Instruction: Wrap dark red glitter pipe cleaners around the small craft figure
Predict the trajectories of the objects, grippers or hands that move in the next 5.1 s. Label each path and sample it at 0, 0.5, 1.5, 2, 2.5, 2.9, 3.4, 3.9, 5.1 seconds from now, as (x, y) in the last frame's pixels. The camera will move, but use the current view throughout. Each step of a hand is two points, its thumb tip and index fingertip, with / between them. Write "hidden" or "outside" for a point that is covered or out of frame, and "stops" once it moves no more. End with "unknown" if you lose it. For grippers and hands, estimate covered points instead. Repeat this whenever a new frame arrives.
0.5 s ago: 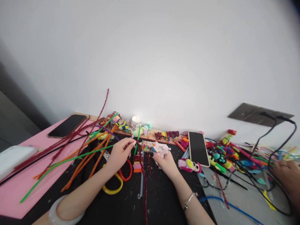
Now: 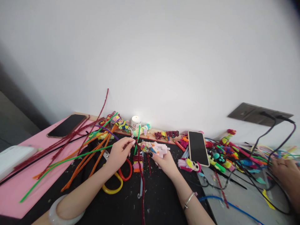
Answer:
dark red glitter pipe cleaner: (143, 181) (142, 179) (167, 175) (182, 159) (191, 167) (187, 165) (188, 178) (182, 182) (184, 184)
left hand: (135, 141)/(136, 145) (131, 139)/(131, 143) (137, 145)/(136, 151) (141, 151)/(141, 156) (140, 150)/(142, 153) (140, 150)/(142, 153) (141, 151)/(143, 156) (141, 153)/(144, 158) (144, 157)/(146, 165)
right hand: (151, 154)/(152, 154) (160, 152)/(157, 142) (151, 157)/(148, 158) (152, 152)/(151, 158) (154, 152)/(152, 159) (153, 152)/(151, 158) (152, 153)/(149, 159) (152, 154)/(147, 159) (150, 155)/(146, 161)

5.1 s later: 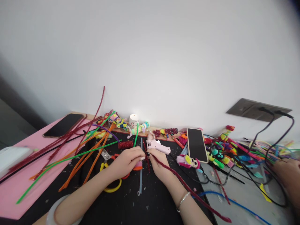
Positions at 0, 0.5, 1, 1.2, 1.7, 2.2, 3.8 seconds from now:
dark red glitter pipe cleaner: (183, 181) (184, 182) (187, 178) (189, 177) (188, 174) (185, 168) (182, 161)

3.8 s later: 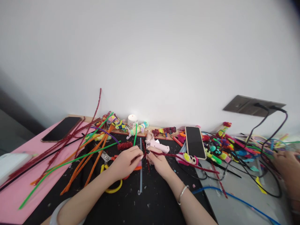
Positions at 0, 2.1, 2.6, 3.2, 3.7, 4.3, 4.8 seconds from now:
left hand: (140, 155)/(141, 162) (140, 156)/(142, 161) (140, 155)/(142, 161) (140, 156)/(143, 161) (141, 156)/(143, 161) (141, 155)/(143, 160) (140, 152)/(143, 154)

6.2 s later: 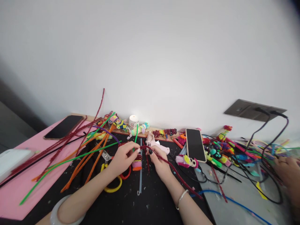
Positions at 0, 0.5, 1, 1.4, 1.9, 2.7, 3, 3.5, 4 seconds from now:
dark red glitter pipe cleaner: (172, 167) (180, 172) (178, 170) (184, 168) (178, 156) (171, 147) (172, 149) (175, 151) (175, 152)
left hand: (139, 149)/(140, 152) (136, 146)/(136, 149) (137, 152)/(137, 156) (137, 153)/(137, 157) (136, 152)/(136, 155) (137, 144)/(136, 152) (140, 149)/(141, 152) stops
right hand: (149, 149)/(148, 156) (151, 150)/(150, 159) (147, 154)/(143, 150) (146, 154)/(143, 155) (147, 153)/(145, 153) (149, 148)/(151, 152) stops

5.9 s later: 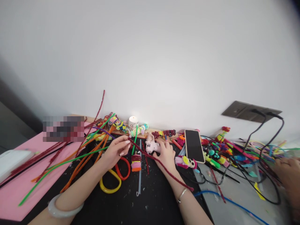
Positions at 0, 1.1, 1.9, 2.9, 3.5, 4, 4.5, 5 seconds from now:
dark red glitter pipe cleaner: (158, 162) (149, 176) (150, 177) (149, 176) (150, 176) (163, 177) (166, 169) (170, 165)
left hand: (131, 142)/(128, 143) (135, 145)/(134, 147) (135, 145)/(133, 147) (132, 142)/(129, 144) (132, 140)/(128, 143) (135, 142)/(132, 145) (137, 143)/(136, 145) (140, 149)/(139, 151)
right hand: (157, 152)/(157, 142) (150, 153)/(151, 151) (150, 153)/(151, 152) (150, 154)/(151, 153) (155, 154)/(154, 140) (143, 160)/(148, 161) (146, 153)/(148, 158) (148, 149)/(146, 149)

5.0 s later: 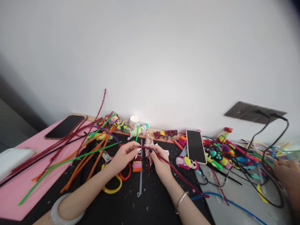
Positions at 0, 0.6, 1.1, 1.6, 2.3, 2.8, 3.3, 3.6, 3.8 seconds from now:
dark red glitter pipe cleaner: (171, 166) (175, 163) (175, 160) stops
right hand: (150, 150)/(148, 149) (151, 148)/(149, 155) (150, 149)/(149, 157) (150, 149)/(148, 156) (154, 147)/(152, 154) (152, 148)/(149, 156) stops

